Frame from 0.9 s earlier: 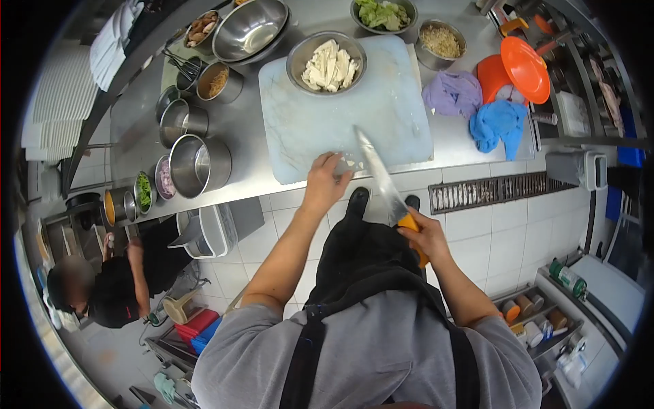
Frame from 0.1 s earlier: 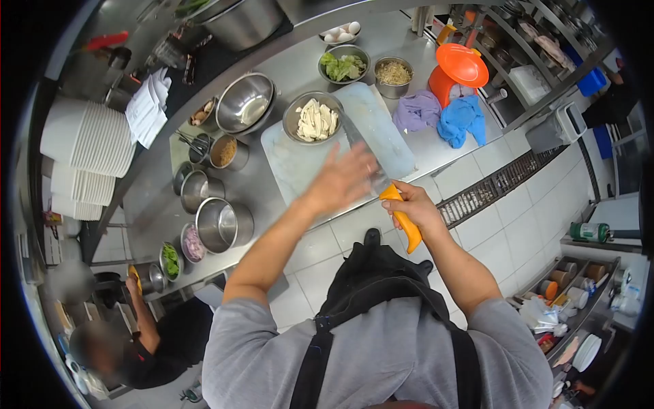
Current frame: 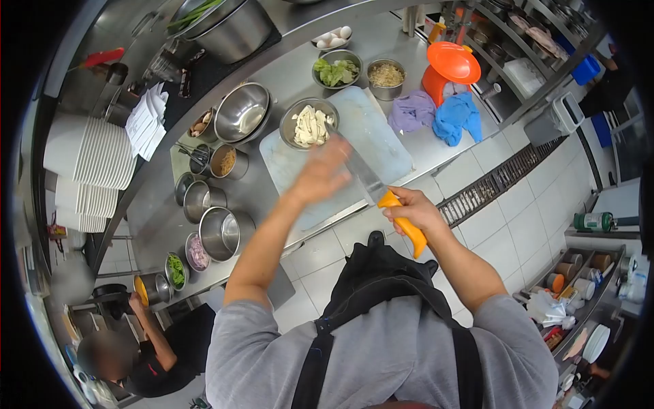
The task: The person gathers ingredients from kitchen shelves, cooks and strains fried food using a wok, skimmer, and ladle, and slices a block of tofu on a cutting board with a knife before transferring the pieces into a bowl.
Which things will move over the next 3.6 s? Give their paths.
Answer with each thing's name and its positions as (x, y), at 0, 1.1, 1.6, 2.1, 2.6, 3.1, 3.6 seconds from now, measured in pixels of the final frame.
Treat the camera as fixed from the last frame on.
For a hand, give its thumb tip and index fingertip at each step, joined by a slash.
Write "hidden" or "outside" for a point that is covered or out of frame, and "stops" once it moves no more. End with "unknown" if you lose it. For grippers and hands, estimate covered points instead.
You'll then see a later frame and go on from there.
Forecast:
knife with orange handle: (376, 190) (476, 236) (498, 247) (483, 280) (475, 281) (534, 186) (525, 132)
small white tofu piece: hidden hidden hidden (387, 232) (389, 235) (442, 209) (306, 116)
left hand: (342, 168)/(342, 145) (404, 131)/(404, 129) (436, 195)/(436, 188) (388, 234)/(384, 239) (388, 234)/(384, 236) (437, 205)/(437, 202) (312, 127)/(303, 125)
right hand: (387, 212)/(381, 191) (467, 272)/(476, 256) (493, 270)/(498, 259) (475, 293)/(480, 289) (468, 293)/(473, 289) (529, 220)/(534, 208) (541, 147)/(539, 143)

